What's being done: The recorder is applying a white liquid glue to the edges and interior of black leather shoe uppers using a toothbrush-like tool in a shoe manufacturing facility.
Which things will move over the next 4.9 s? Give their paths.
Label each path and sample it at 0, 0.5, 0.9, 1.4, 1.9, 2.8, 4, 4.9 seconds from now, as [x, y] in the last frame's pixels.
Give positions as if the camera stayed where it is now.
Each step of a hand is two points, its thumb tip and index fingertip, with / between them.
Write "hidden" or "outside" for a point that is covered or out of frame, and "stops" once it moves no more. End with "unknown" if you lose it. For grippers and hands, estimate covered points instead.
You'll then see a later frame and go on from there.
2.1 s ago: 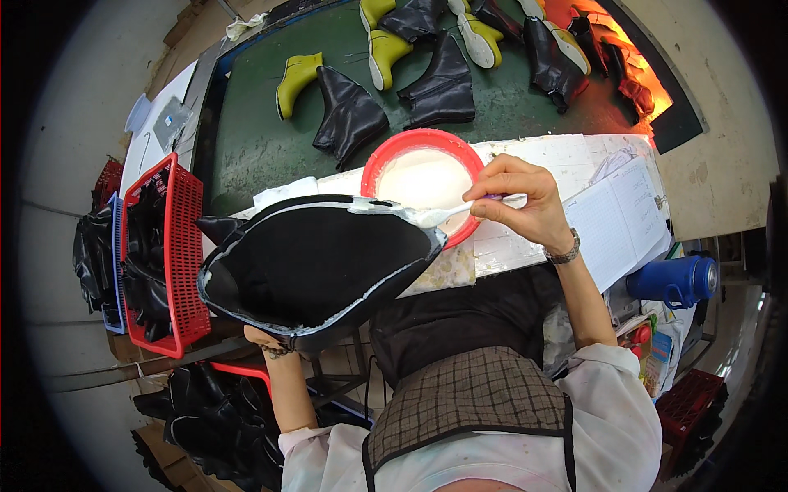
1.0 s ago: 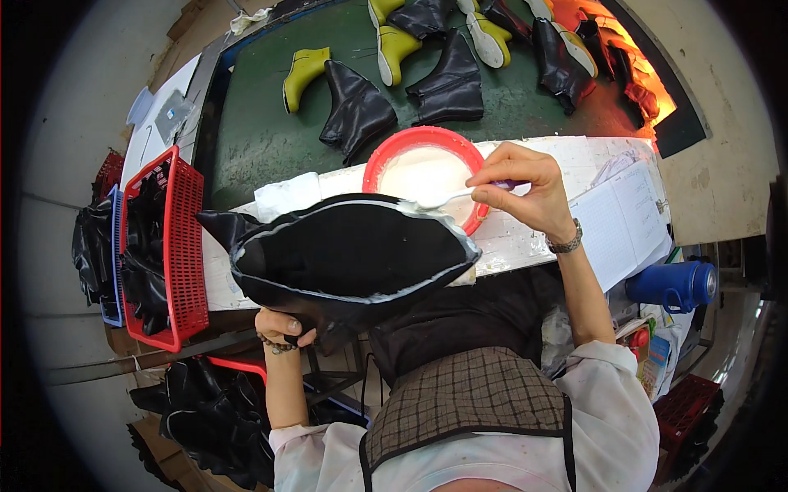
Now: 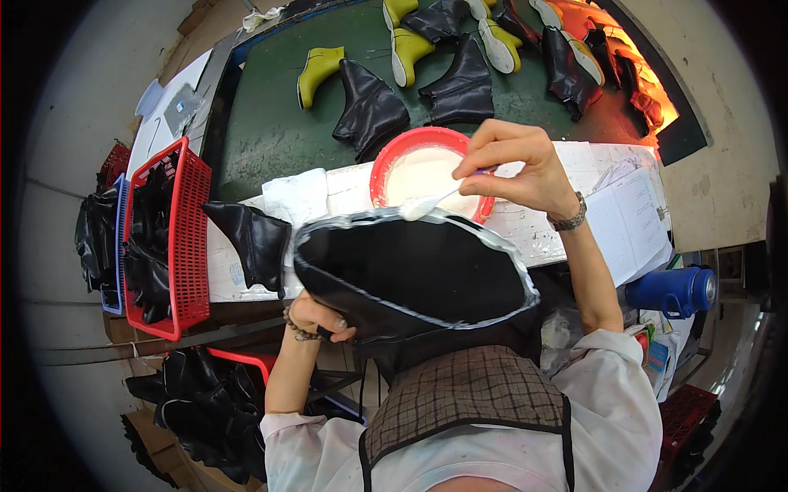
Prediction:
white and purple toothbrush: [451, 191] [496, 124] [507, 130] [503, 132] [511, 126] [477, 176] [482, 183] [449, 184]
black leather shoe upper: [412, 276] [309, 194] [305, 54] [360, 32] stops
black leather shoe upper: [254, 241] [254, 241] [254, 241] [254, 241] [254, 241] [325, 249] [336, 212] [358, 193]
left hand: [339, 324]/[368, 279] [290, 248]/[312, 224] [292, 87]/[297, 88] [361, 59]/[327, 45] [358, 159]/[371, 118] [316, 242]/[309, 222] [355, 279]/[317, 198] [349, 263]/[332, 210]
right hand: [465, 192]/[461, 173] [505, 147]/[499, 142] [509, 147]/[507, 142] [508, 156]/[509, 149] [507, 147]/[509, 139] [485, 181]/[489, 173] [491, 181]/[495, 178] [457, 189]/[458, 178]

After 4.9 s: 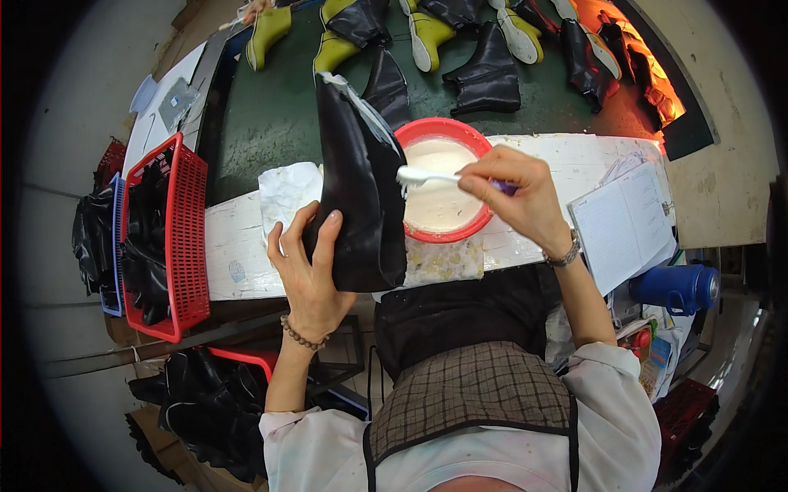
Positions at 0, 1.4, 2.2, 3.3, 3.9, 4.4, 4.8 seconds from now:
white and purple toothbrush: [456, 180] [480, 162] [428, 161] [451, 183] [414, 180] [538, 127] [540, 163]
black leather shoe upper: [361, 191] [338, 241] [384, 251] [396, 262] [404, 269] [294, 181] [288, 100]
left hand: [351, 262]/[334, 209] [302, 304]/[301, 241] [324, 317]/[335, 232] [329, 322]/[362, 241] [341, 326]/[376, 249] [273, 238]/[294, 200] [297, 136]/[276, 113]
right hand: [465, 185]/[466, 173] [491, 167]/[492, 158] [454, 168]/[449, 153] [471, 185]/[457, 165] [435, 185]/[416, 167] [527, 151]/[533, 134] [531, 230]/[546, 149]

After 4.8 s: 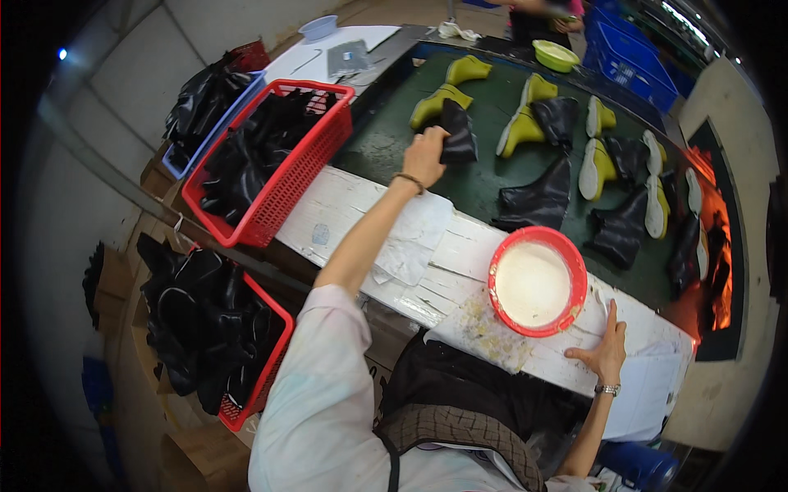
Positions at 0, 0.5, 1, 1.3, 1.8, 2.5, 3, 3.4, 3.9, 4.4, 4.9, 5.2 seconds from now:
white and purple toothbrush: [605, 310] [618, 302] [610, 302] [628, 299] [584, 221] [568, 258] [562, 299] [566, 299] [568, 297] [558, 298] [565, 296] [572, 296]
black leather shoe upper: [453, 133] [470, 159] stops
black leather shoe upper: hidden hidden [202, 152] [284, 96] [458, 327] [465, 391] [472, 394] [478, 394] [464, 339] [458, 301] [436, 238] [439, 237]
left hand: [444, 167]/[441, 137] [293, 152]/[292, 133] [219, 159]/[212, 164] [264, 137]/[263, 119] [426, 313]/[415, 302] [456, 328]/[468, 308] [422, 403]/[464, 386] [456, 392]/[480, 381] [440, 334]/[466, 295] [427, 298]/[446, 252] [429, 232]/[428, 193] [416, 290]/[426, 213]
right hand: [566, 357]/[615, 302] [597, 320]/[625, 293] [595, 315]/[619, 294] [615, 311]/[623, 303] [543, 248]/[534, 225] [519, 274]/[509, 269] [568, 305]/[571, 301] [578, 303]/[580, 298] [582, 302]/[586, 291] [565, 310]/[572, 294] [574, 300]/[577, 295] [581, 304]/[584, 301]

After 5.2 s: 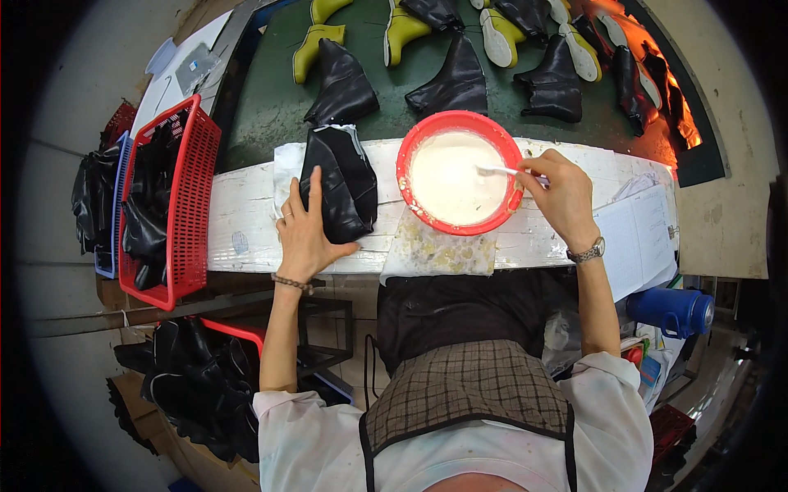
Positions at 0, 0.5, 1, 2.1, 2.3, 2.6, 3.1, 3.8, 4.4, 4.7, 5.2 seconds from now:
white and purple toothbrush: [510, 172] [516, 166] [486, 157] [506, 175] [516, 171] [503, 196] [510, 193] [440, 225] [399, 255] [391, 188] [402, 172]
black leather shoe upper: [340, 182] [339, 166] [377, 159] [366, 225] [369, 241] [373, 250] [378, 259] [426, 271] [413, 308] [429, 285] [424, 283]
left hand: [350, 244]/[313, 168] [315, 247]/[317, 174] [361, 220]/[342, 176] [318, 233]/[309, 199] [317, 233]/[319, 210] [300, 231]/[314, 214] [295, 237]/[324, 225] [379, 272]/[396, 210] [273, 301]/[365, 238] [354, 340]/[382, 248] [333, 318]/[374, 243]
right hand: [523, 176]/[525, 171] [526, 177]/[528, 169] [498, 174]/[501, 155] [519, 178]/[524, 174] [532, 178]/[533, 171] [524, 200]/[525, 183] [528, 197]/[528, 180] [449, 241]/[432, 202] [407, 254]/[406, 237] [402, 233]/[407, 220] [403, 237]/[414, 225]

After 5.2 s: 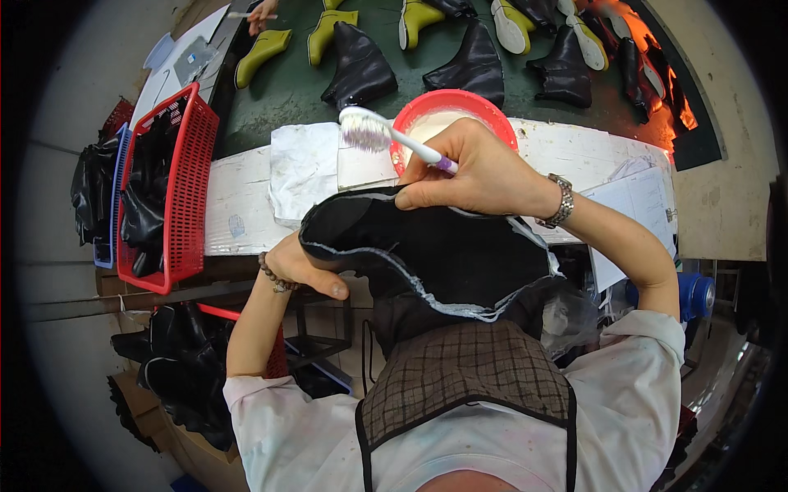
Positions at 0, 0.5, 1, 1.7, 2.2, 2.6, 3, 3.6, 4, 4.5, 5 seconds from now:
white and purple toothbrush: [401, 140] [362, 218] [490, 136] [479, 172] [529, 206] [482, 173] [435, 178] [521, 169] [541, 151] [528, 167] [540, 163]
black leather shoe upper: [425, 252] [437, 254] [415, 255] [424, 247] [385, 251] [446, 251] [467, 270] [355, 197] [304, 64] outside [381, 3]
left hand: [331, 291]/[373, 216] [364, 309]/[391, 206] [360, 299]/[372, 222] [359, 269]/[373, 189] [328, 227]/[316, 180] [386, 277]/[413, 207] [398, 284]/[429, 223] [307, 221]/[292, 185] [292, 122]/[310, 117] [340, 0]/outside [306, 18]/outside
right hand: [403, 204]/[414, 193] [416, 299]/[408, 265] [505, 138]/[510, 126] [508, 172]/[504, 148] [545, 204]/[545, 184] [512, 174]/[508, 151] [467, 171]/[464, 155] [540, 164]/[537, 150] [545, 150]/[548, 157] [532, 168]/[539, 173] [546, 164]/[550, 176]

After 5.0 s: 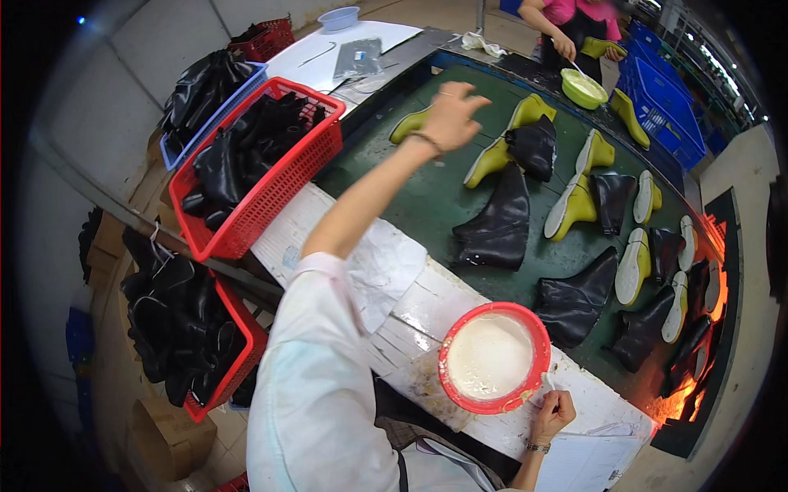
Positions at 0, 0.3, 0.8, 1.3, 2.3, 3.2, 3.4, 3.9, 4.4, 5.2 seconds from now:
white and purple toothbrush: [549, 385] [551, 379] [556, 376] [526, 371] [509, 385] [527, 372] [535, 385] [545, 361] [492, 412] [535, 377]
black leather shoe upper: [219, 170] [209, 169] [321, 234] [370, 282] [415, 393] [409, 313] [408, 310] [460, 383] [473, 362] [451, 371]
left hand: [470, 123]/[480, 98] [245, 148]/[222, 139] [295, 208]/[314, 205] [397, 259]/[367, 196] [422, 365]/[429, 345] [367, 336]/[399, 287] [355, 323]/[389, 287] [396, 393]/[418, 379] [421, 369]/[411, 327] [384, 369]/[384, 331]
right hand: [552, 390]/[548, 399] [558, 386]/[550, 396] [562, 384]/[554, 394] [533, 382]/[539, 374] [516, 397]/[525, 388] [536, 386]/[541, 382] [540, 394]/[546, 390] [542, 380]/[550, 371] [498, 420]/[509, 413] [540, 395]/[547, 387]

